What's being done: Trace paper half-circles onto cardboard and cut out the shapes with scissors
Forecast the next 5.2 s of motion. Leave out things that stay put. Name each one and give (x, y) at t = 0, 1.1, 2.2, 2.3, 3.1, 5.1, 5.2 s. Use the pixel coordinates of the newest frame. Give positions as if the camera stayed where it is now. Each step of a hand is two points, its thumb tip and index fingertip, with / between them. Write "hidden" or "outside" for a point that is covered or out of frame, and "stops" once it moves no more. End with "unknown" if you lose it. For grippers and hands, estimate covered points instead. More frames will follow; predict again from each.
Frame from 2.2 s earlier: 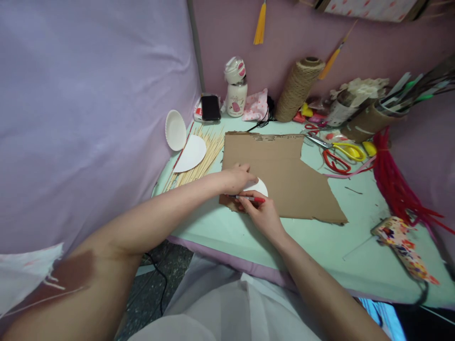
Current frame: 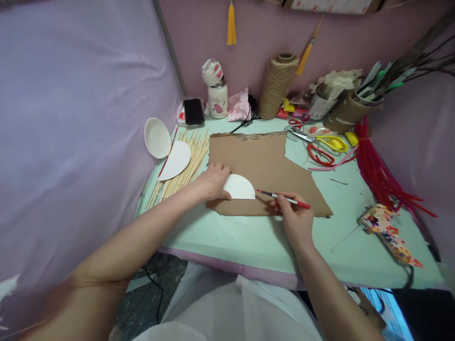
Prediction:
brown cardboard sheet: (262, 175) (262, 175) (262, 175) (262, 175) (251, 173) hidden hidden
white paper half-circle: (239, 188) (221, 198) (374, 154) (362, 157) (291, 119) stops
red pen: (284, 199) (298, 201) (400, 188) (390, 188) (312, 190) (291, 159) (291, 159)
left hand: (230, 197)/(231, 172) (214, 198)/(209, 191) (214, 194)/(211, 189) (209, 192)/(206, 187) (216, 175)/(222, 177) unknown
right hand: (279, 195)/(277, 196) (292, 197)/(284, 188) (377, 174)/(397, 175) (368, 176)/(393, 176) (295, 192)/(298, 183) (320, 117)/(323, 116) (319, 121)/(322, 120)

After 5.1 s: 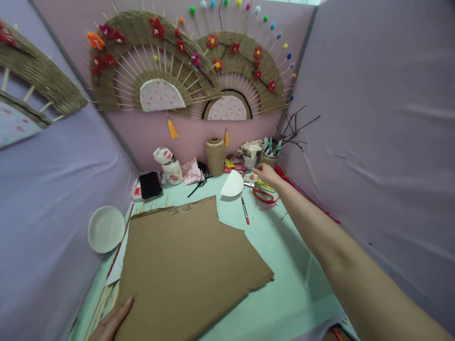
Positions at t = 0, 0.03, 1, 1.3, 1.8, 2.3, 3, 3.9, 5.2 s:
brown cardboard sheet: hidden hidden hidden (193, 222) (197, 233) (188, 220) (181, 217) (181, 222) (179, 226)
red and yellow scissors: (258, 188) (258, 188) (288, 196) (297, 239) (302, 281) (294, 312) (256, 290) (250, 278) hidden
right hand: (252, 173)/(254, 171) (253, 175)/(255, 173) (281, 197)/(281, 193) (288, 249)/(289, 245) (294, 294)/(284, 278) (293, 330)/(271, 302) (255, 302)/(244, 300) (250, 293)/(237, 283) unknown

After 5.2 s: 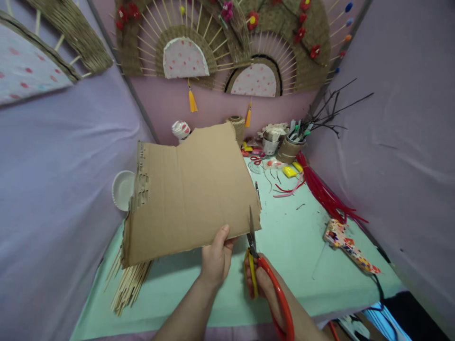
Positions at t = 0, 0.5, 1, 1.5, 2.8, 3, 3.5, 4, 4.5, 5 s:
brown cardboard sheet: (192, 195) (193, 196) (194, 197) (194, 196) (202, 201) (203, 202) (203, 203) (200, 204) (191, 210) (190, 215)
red and yellow scissors: hidden (255, 258) (255, 259) (256, 260) (265, 258) (264, 259) (264, 260) (263, 262) stops
left hand: (227, 224)/(217, 210) (226, 226)/(220, 215) (227, 226)/(218, 213) (227, 226)/(219, 213) (225, 228)/(217, 218) (225, 228)/(216, 218) (224, 229)/(217, 219) (223, 231)/(214, 220) (220, 237)/(208, 224) (220, 238)/(207, 224)

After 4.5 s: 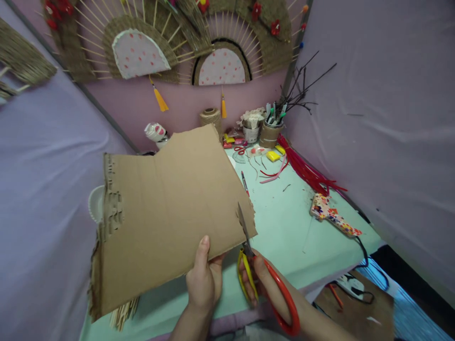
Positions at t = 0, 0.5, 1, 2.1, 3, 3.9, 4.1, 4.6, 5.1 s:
brown cardboard sheet: (173, 214) (172, 220) (167, 223) (175, 220) (179, 219) (174, 219) (175, 218) (183, 202) (173, 183)
red and yellow scissors: (250, 253) (250, 252) (249, 248) (248, 247) (249, 249) (247, 248) (247, 248) (249, 250) (270, 244)
left hand: (205, 234)/(194, 224) (205, 236)/(192, 224) (205, 236)/(193, 225) (209, 235)/(198, 225) (210, 235)/(197, 226) (207, 236)/(196, 227) (207, 234)/(196, 225) (205, 226)/(196, 218) (174, 218)/(174, 210)
right hand: (256, 254)/(244, 274) (255, 253)/(241, 272) (251, 245)/(240, 265) (244, 244)/(245, 264) (248, 246)/(246, 269) (242, 246)/(240, 269) (242, 244)/(243, 268) (249, 248)/(238, 270) (278, 250)/(264, 259)

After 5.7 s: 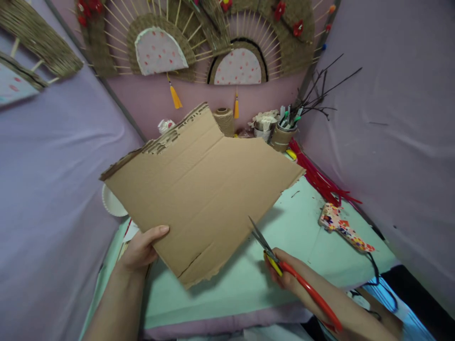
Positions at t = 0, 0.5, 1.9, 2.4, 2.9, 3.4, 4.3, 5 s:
brown cardboard sheet: (201, 192) (207, 199) (223, 170) (225, 167) (224, 164) (223, 164) (225, 171) (218, 163)
red and yellow scissors: (273, 258) (271, 263) (250, 236) (253, 236) (247, 231) (247, 232) (245, 230) (239, 240)
left hand: (166, 227)/(165, 210) (168, 230)/(173, 211) (227, 216)/(216, 208) (221, 211)/(211, 206) (219, 210)/(209, 204) (217, 212)/(206, 207) (219, 214)/(208, 209) (209, 202)/(199, 197)
right hand: (281, 273)/(273, 279) (267, 268)/(279, 287) (246, 241)/(247, 254) (242, 240)/(258, 255) (237, 231)/(243, 248) (235, 233)/(246, 247) (235, 226)/(247, 246) (239, 240)/(235, 257)

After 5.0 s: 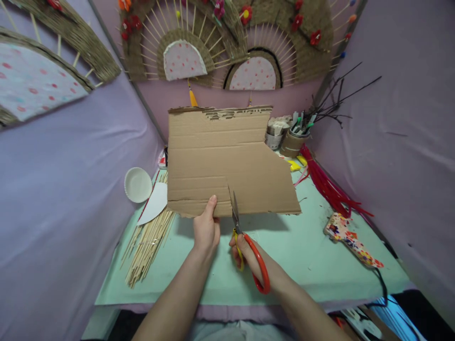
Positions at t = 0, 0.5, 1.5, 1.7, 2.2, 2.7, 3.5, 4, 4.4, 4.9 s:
brown cardboard sheet: (226, 162) (230, 158) (205, 151) (197, 145) (208, 151) (208, 155) (214, 153) (219, 152) (207, 166) (211, 173)
red and yellow scissors: (239, 234) (241, 226) (231, 230) (242, 233) (241, 218) (238, 212) (224, 203) (233, 204) (233, 213) (236, 214)
left hand: (214, 196)/(206, 191) (217, 198)/(207, 191) (202, 188)/(194, 184) (194, 184)/(184, 179) (197, 186)/(187, 179) (197, 185)/(186, 179) (201, 194)/(194, 189) (112, 204)/(158, 186) (163, 166)/(175, 166) (168, 169)/(181, 172)
right hand: (238, 234)/(234, 250) (239, 223)/(234, 237) (229, 228)/(227, 244) (239, 232)/(237, 248) (246, 208)/(237, 236) (240, 203)/(235, 228) (221, 201)/(224, 217) (231, 200)/(233, 218) (232, 214)/(238, 233) (229, 220)/(243, 229)

